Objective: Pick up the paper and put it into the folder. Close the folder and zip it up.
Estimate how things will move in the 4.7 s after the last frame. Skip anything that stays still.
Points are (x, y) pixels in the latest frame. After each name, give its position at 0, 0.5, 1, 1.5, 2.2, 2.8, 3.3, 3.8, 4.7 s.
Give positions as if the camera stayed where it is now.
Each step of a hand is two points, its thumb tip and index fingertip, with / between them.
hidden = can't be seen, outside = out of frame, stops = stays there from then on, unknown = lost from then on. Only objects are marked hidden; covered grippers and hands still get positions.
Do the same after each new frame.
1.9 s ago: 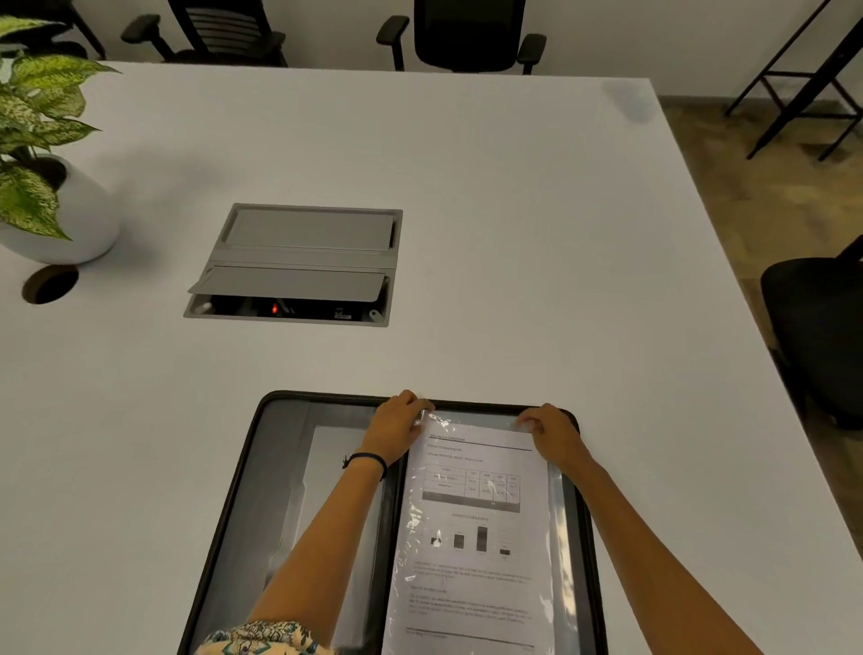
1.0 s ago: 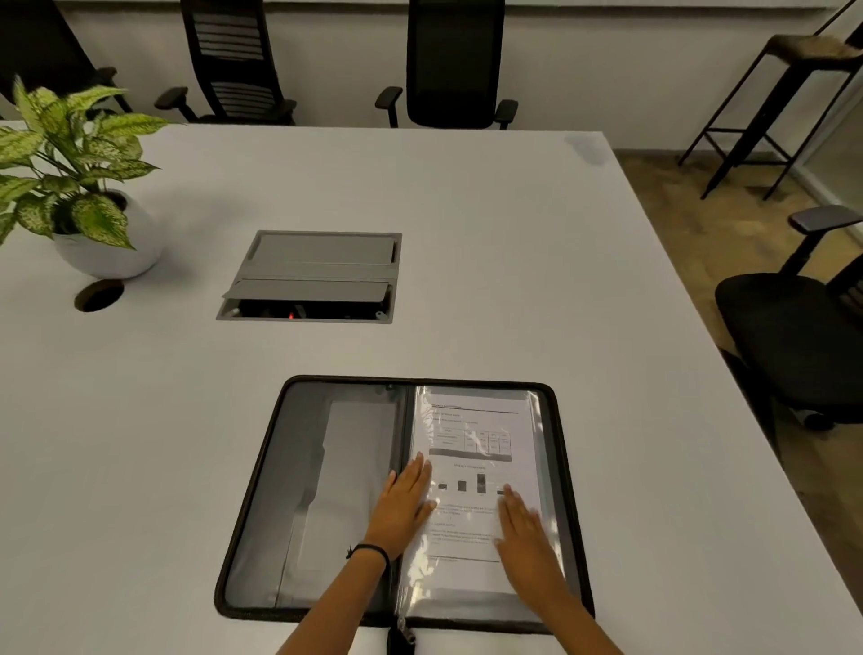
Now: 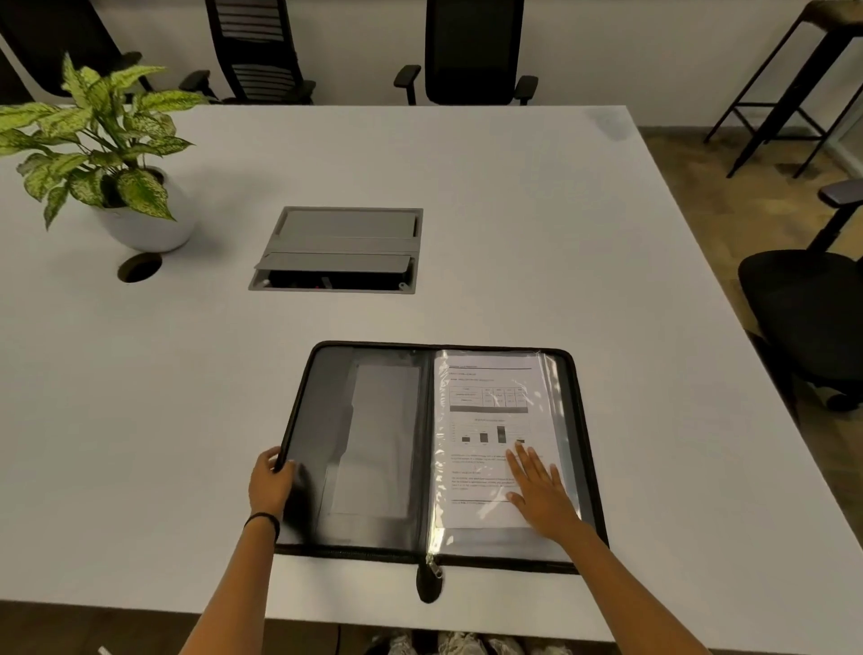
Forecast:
navy blue zip folder: (436, 452) (430, 445) (484, 447) (517, 445) stops
left hand: (293, 467)/(281, 454) (285, 400)/(286, 395) (409, 388)/(421, 380) (453, 452)/(463, 449) (440, 573)/(427, 558) (432, 571)/(422, 558) (429, 570)/(423, 562) (428, 569)/(421, 568) (419, 557)/(417, 558)
right hand: (507, 490)/(513, 447) (517, 451)/(514, 430) (510, 405)/(494, 393) (581, 418)/(569, 404) (589, 511)/(588, 491) (446, 576)/(466, 596) (440, 572)/(450, 577) outside/(453, 629) (514, 637)/(526, 626)

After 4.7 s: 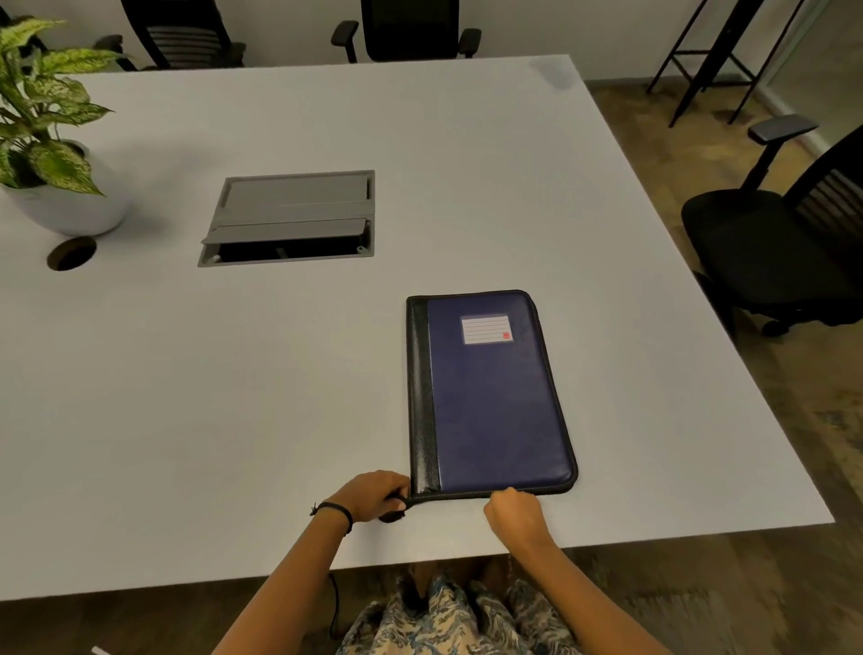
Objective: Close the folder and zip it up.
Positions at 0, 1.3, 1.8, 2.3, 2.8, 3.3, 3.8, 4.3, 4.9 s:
navy blue zip folder: (487, 394) (489, 396) (488, 395) (488, 396) (485, 397) (484, 394) (484, 387) (477, 375) (476, 375)
left hand: (401, 500)/(400, 501) (424, 498)/(408, 494) (415, 494)/(395, 493) (527, 471)/(528, 462) (557, 473)/(554, 481) (552, 474)/(549, 486) (535, 497)/(536, 495) (540, 483)/(539, 470) (524, 487)/(525, 477)
right hand: (496, 555)/(505, 543) (498, 559)/(512, 542) (580, 543)/(583, 529) (577, 488)/(575, 489) (577, 488)/(578, 492) (574, 456)/(578, 454) (577, 463)/(580, 454) (576, 457)/(575, 442) (555, 371)/(554, 376)

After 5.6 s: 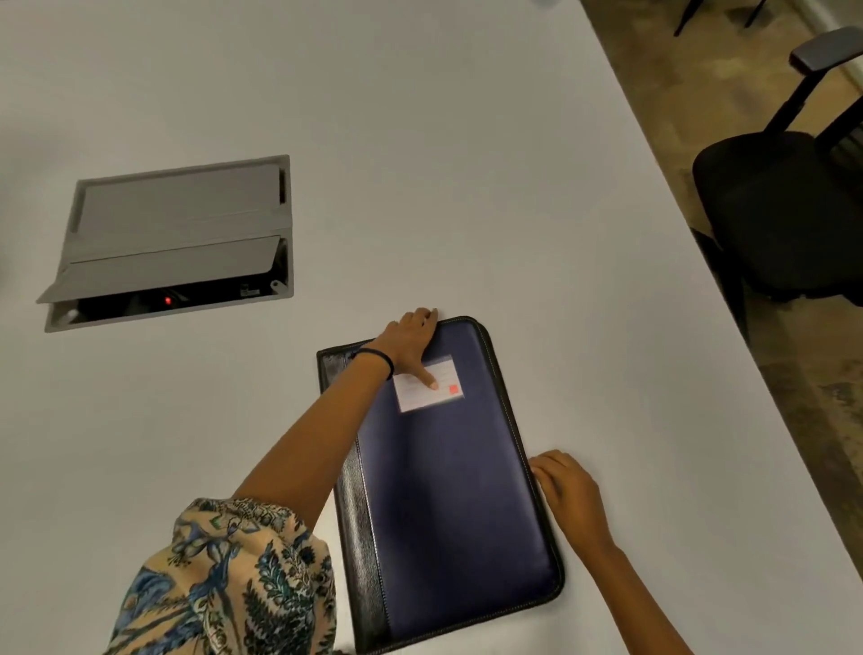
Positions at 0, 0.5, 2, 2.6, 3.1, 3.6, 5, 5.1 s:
left hand: (437, 387)/(434, 307) (446, 393)/(449, 324) (478, 318)/(465, 329) (458, 313)/(454, 319) (445, 308)/(441, 315) (457, 318)/(447, 322) (444, 322)/(436, 334) (446, 322)/(437, 334)
right hand: (536, 471)/(529, 466) (538, 483)/(531, 471) (477, 311)/(467, 317) (473, 324)/(476, 329) (469, 325)/(472, 326) (466, 332)/(467, 334) (475, 335)/(483, 340) (479, 339)/(486, 341)

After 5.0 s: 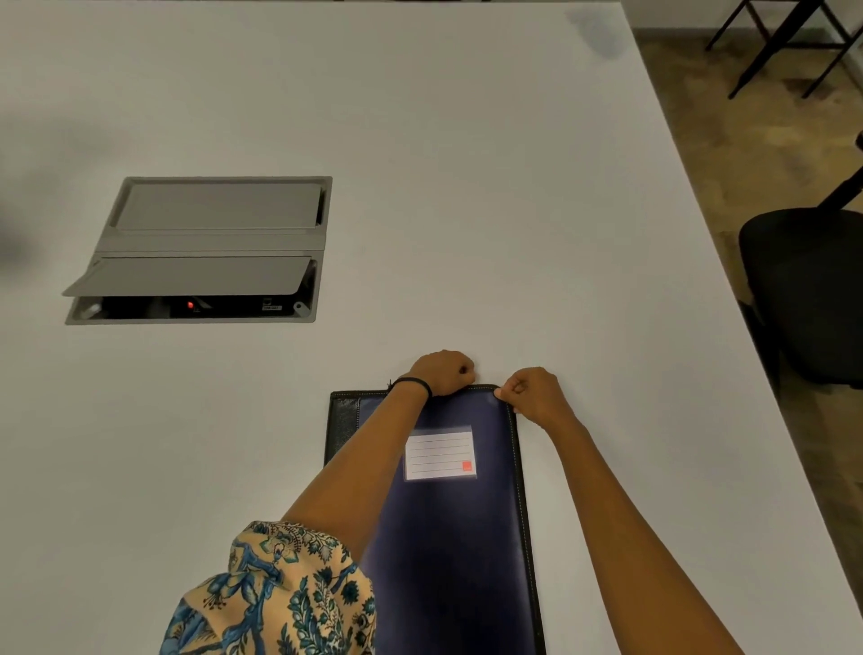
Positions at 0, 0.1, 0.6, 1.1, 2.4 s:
left hand: (466, 372)/(456, 384) (468, 372)/(457, 383) (484, 374)/(474, 372) (466, 371)/(457, 374) (331, 395)/(325, 408)
right hand: (497, 390)/(505, 398) (501, 395)/(508, 399) (503, 398)/(509, 401) (501, 395)/(508, 398) (516, 451)/(523, 450)

